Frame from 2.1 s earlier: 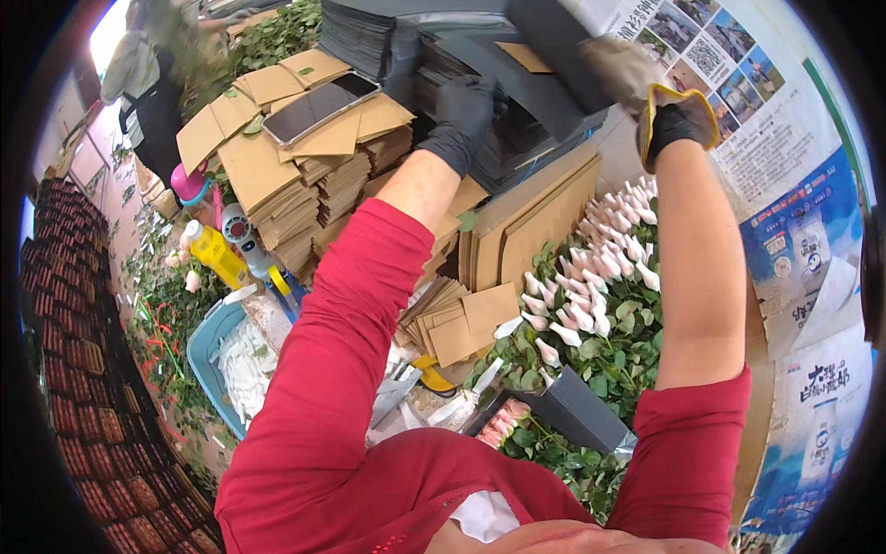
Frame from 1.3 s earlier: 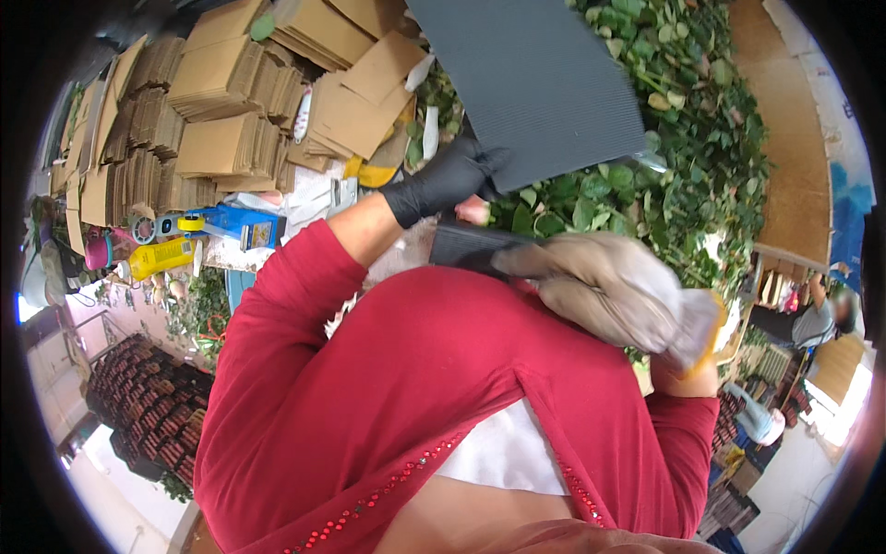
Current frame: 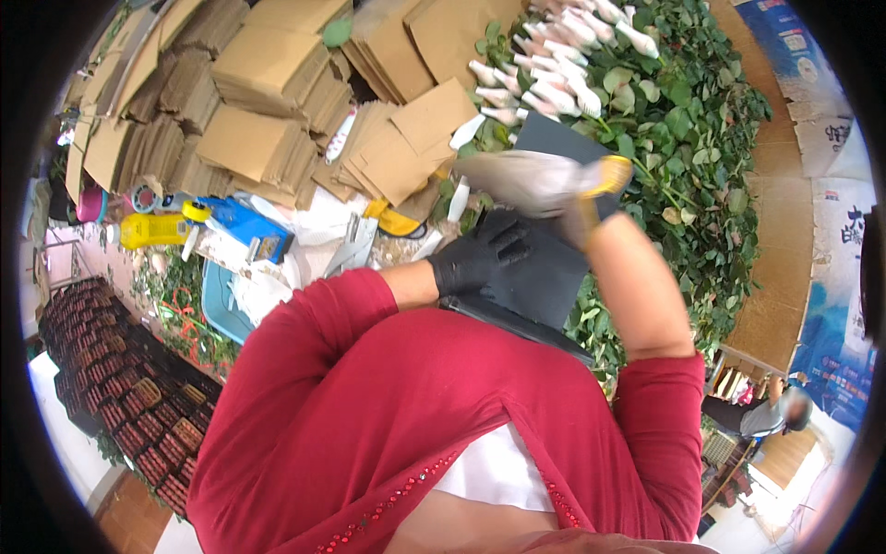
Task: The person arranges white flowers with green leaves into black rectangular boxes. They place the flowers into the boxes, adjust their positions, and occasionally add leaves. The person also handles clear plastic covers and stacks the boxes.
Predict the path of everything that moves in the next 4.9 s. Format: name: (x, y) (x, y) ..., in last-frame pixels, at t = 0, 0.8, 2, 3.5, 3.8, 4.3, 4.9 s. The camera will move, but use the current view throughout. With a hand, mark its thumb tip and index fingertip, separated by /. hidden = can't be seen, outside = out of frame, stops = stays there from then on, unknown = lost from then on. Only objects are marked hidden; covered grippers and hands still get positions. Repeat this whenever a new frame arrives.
black corrugated sheet: (537, 235) (542, 221) (566, 226) stops
brown cardboard strip: hidden (613, 381) (506, 260) (541, 260) stops
pale pink leafy rose: hidden hidden hidden (671, 91) (723, 95) (563, 323) (531, 313)
pale pink leafy rose: hidden hidden hidden (589, 193) (589, 193) (602, 194) (541, 291)
left hand: (503, 285)/(527, 243) (486, 274)/(520, 238) (459, 291)/(506, 242) (479, 293)/(485, 287) (474, 297)/(481, 293) (487, 297)/(512, 279) (460, 288)/(488, 271)
right hand: (476, 187)/(460, 175) (638, 341)/(653, 315) (513, 309)/(522, 309) (726, 128)/(733, 115) (771, 172)/(774, 157) (633, 233)/(633, 222) (577, 332)/(575, 316)

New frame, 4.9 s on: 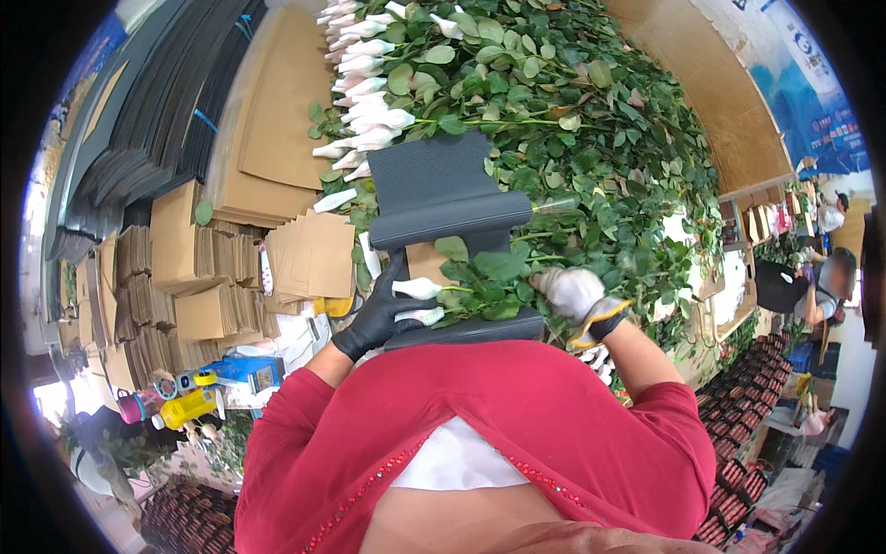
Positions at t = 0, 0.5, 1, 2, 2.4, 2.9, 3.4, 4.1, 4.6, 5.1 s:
pale pink leafy rose: hidden hidden (490, 155) (452, 168) (411, 208) (451, 179) (445, 148) (489, 124) (472, 288) (443, 290)
bunch of pink roses: hidden (506, 53) (521, 139) (473, 136) (591, 117) (750, 123) (468, 168) (593, 137) (805, 190) (493, 257)
left hand: (423, 326)/(432, 299) (410, 338)/(427, 317) (330, 200)/(392, 166) (387, 160)/(400, 151) (385, 200)/(393, 196) (385, 171)/(399, 165) (420, 158)/(434, 143) (451, 120)/(459, 87) (425, 307)/(431, 274) (434, 302)/(434, 274)
right hand: (548, 294)/(538, 281) (538, 74)/(536, 54) (590, 179)/(579, 130) (489, 105)/(478, 97) (447, 191)/(451, 186) (752, 51)/(749, 31) (451, 179)/(460, 100) (590, 92)/(549, 58) unknown

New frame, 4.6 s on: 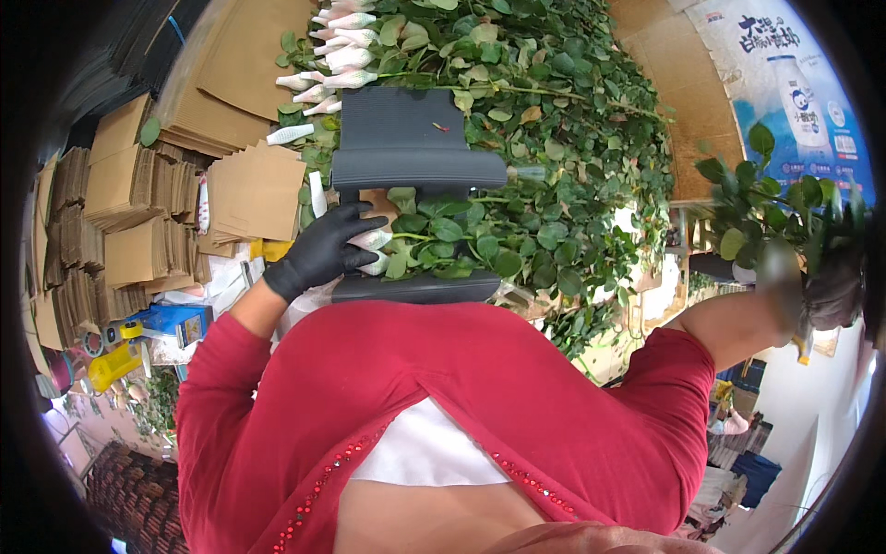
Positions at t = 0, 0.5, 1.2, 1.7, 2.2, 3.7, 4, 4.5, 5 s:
pale pink leafy rose: (432, 241) (395, 241) (361, 236) (361, 236) (361, 236) (398, 252) stops
bunch of pink roses: (775, 222) (454, 214) (440, 240) (443, 230) (442, 215) (430, 258) (435, 262) stops
white mesh bud sleeves: hidden (448, 204) (431, 235) (406, 230) (372, 257) hidden hidden hidden hidden
left hand: (373, 257)/(385, 221) (380, 253)/(383, 224) (355, 261)/(357, 220) (411, 251)/(398, 204) (341, 295)/(336, 263) (380, 256)/(379, 240) (380, 253)/(370, 246) (380, 245)/(372, 246) (307, 264)/(309, 222)

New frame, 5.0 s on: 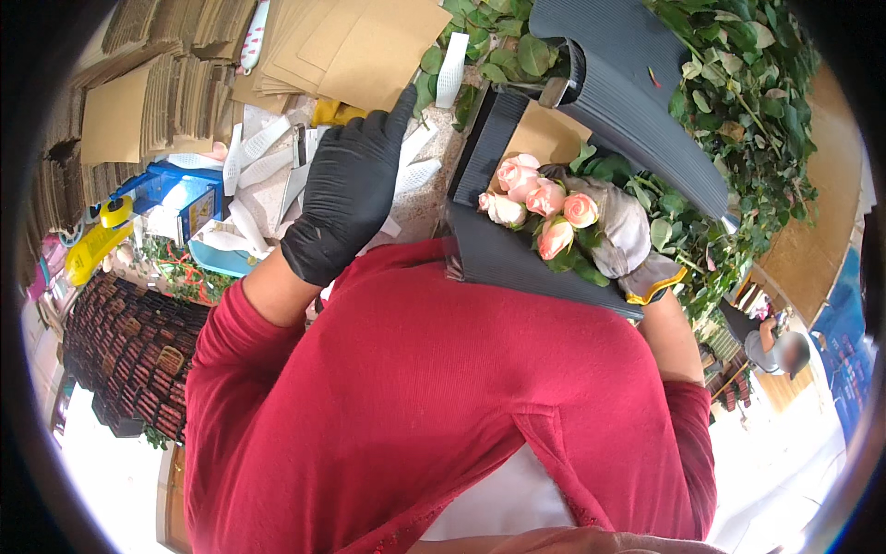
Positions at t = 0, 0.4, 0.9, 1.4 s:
bunch of pink roses: (565, 222) (586, 219) (548, 203) (577, 215)
left hand: (394, 154)/(420, 97) (505, 218)/(549, 171) (505, 207)/(530, 182) (508, 194)/(546, 168)
right hand: (562, 220)/(554, 184) (585, 210)/(583, 173) (586, 228)/(574, 155) (612, 236)/(612, 175)

